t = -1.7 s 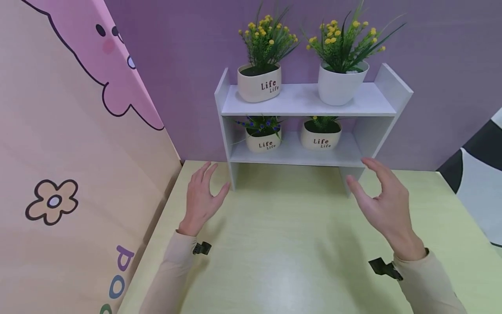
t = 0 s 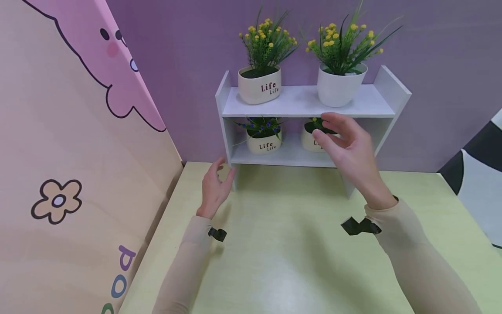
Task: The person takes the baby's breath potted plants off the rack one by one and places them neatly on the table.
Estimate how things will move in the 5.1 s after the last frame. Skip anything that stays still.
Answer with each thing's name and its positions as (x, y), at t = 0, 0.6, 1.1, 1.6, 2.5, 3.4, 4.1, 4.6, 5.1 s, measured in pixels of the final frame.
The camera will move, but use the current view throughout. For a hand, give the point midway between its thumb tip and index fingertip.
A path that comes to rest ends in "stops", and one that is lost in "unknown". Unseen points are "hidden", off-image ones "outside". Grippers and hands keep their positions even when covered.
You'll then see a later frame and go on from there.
left hand: (240, 163) (243, 157) (242, 152) stops
right hand: (324, 126) (308, 111) (299, 101) (293, 95) (288, 82) (287, 81) (280, 76) (272, 78) (278, 81)

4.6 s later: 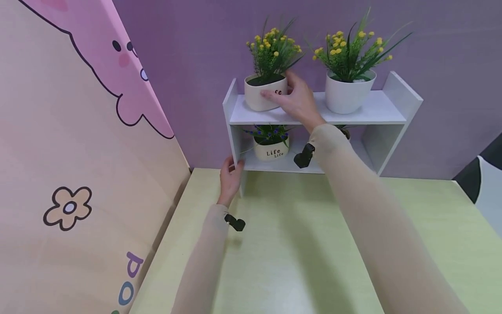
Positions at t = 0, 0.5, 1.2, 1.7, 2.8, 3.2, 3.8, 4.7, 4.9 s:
yellow flowers in cream oval Life pot: (267, 86) (271, 84) (271, 88) (270, 89) (264, 97) (263, 103) (258, 115) (256, 129) (255, 132)
right hand: (279, 85) (285, 89) (283, 87) (283, 87) (280, 96) (279, 103) (275, 115) (273, 129) (272, 134)

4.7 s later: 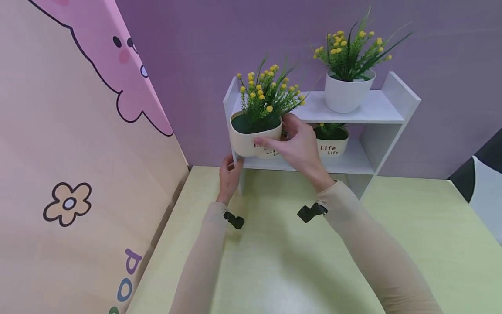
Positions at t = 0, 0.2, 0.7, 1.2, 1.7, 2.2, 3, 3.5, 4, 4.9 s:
yellow flowers in cream oval Life pot: (256, 126) (256, 129) (255, 142) (255, 154) (255, 166) (260, 177) (263, 193) (262, 203) (262, 208) (261, 212)
right hand: (273, 127) (272, 131) (270, 142) (271, 155) (271, 168) (274, 179) (277, 193) (276, 203) (276, 208) (274, 208)

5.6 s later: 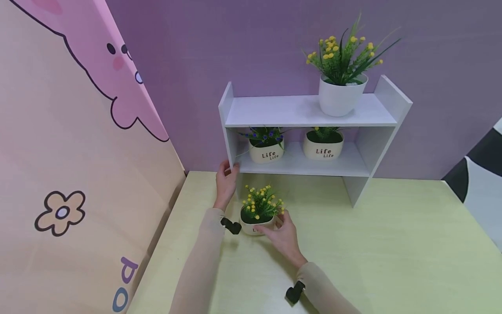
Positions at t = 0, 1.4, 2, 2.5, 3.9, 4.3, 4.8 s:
right hand: (273, 214) (289, 194) (305, 184) (313, 177) (337, 149) (348, 130) (354, 116)

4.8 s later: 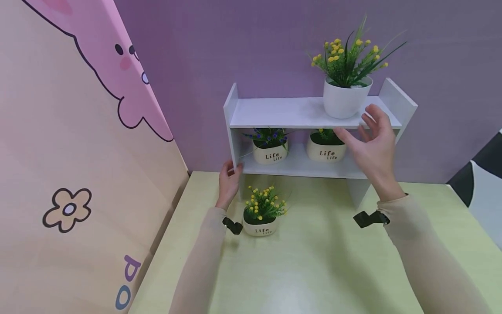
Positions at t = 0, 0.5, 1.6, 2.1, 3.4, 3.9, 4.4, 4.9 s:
yellow flowers in round white pot: (347, 88) (347, 88) (347, 89) (347, 88) (345, 93) (347, 95) (347, 101) (351, 106)
right hand: (359, 118) (364, 99) (358, 86) (358, 86) (359, 93) (361, 97) (361, 101) (367, 107)

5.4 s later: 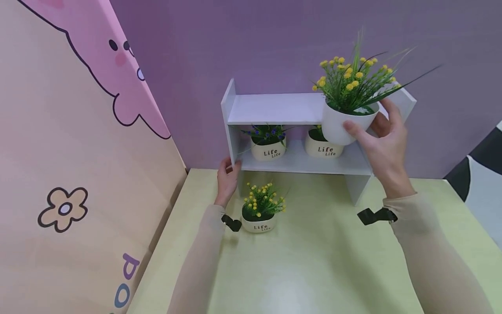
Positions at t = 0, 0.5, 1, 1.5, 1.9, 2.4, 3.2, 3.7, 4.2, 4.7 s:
yellow flowers in round white pot: (349, 113) (340, 129) (335, 140) (328, 153) (328, 161) (321, 172) (315, 182) (310, 190) (306, 198) (304, 204)
right hand: (363, 112) (354, 126) (349, 140) (342, 152) (340, 162) (335, 170) (328, 181) (325, 189) (320, 197) (317, 204)

